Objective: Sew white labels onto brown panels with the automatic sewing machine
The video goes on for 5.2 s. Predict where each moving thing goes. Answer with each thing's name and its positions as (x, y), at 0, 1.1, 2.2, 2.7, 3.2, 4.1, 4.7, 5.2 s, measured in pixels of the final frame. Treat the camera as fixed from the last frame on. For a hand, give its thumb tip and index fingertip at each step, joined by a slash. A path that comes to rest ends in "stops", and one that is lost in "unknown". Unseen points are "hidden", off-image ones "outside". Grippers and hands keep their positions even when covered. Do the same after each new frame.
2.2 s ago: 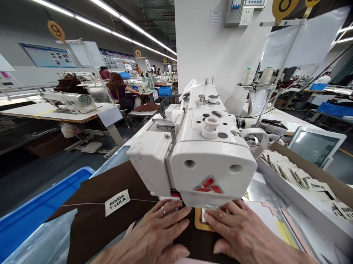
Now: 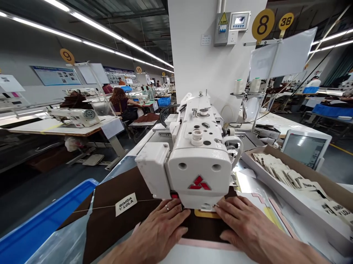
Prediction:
brown panel with white label: (203, 222) (194, 235) (198, 236) (200, 236) (201, 236) (200, 219) (198, 221) (208, 233)
left hand: (179, 229)/(190, 213) (182, 239)/(194, 220) (193, 248)/(202, 220) (195, 250)/(201, 220) (188, 250)/(201, 222) (193, 240)/(200, 209) (181, 244)/(190, 209) unknown
right hand: (220, 232)/(213, 211) outside/(198, 229) outside/(200, 229) (237, 260)/(229, 230) (244, 243)/(236, 222) (243, 245)/(239, 221) (246, 247)/(239, 224) outside/(240, 241)

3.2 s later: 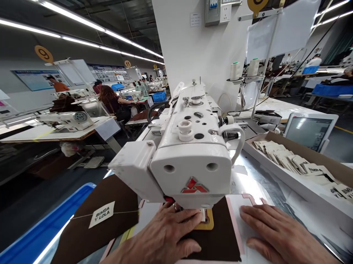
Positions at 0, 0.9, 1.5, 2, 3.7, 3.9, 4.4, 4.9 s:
brown panel with white label: (204, 233) (204, 218) (201, 226) (208, 248) outside outside outside outside
left hand: (192, 248)/(203, 219) (196, 239)/(201, 206) (184, 244)/(190, 208) unknown
right hand: (249, 240)/(240, 217) (249, 240)/(243, 215) (252, 242)/(243, 218) outside/(245, 236) outside outside/(177, 254) outside outside

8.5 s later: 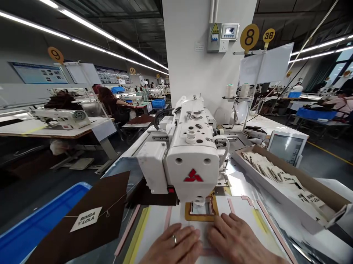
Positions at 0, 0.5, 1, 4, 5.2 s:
plain brown panel: hidden hidden hidden outside (202, 240)
right hand: (212, 238)/(213, 241) (213, 251)/(206, 229) (209, 258)/(204, 225) (251, 228)/(237, 236) (222, 221)/(229, 229)

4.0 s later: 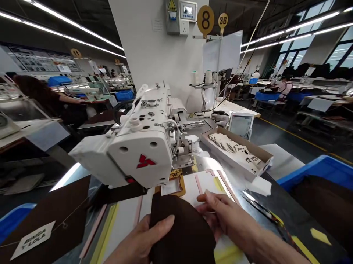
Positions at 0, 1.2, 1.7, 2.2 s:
plain brown panel: (181, 231) (171, 218) (170, 209) (171, 206)
left hand: (171, 213)/(180, 211) (149, 218)/(125, 239) unknown
right hand: (204, 194)/(198, 204) (189, 197)/(194, 201) (187, 176)/(189, 183) unknown

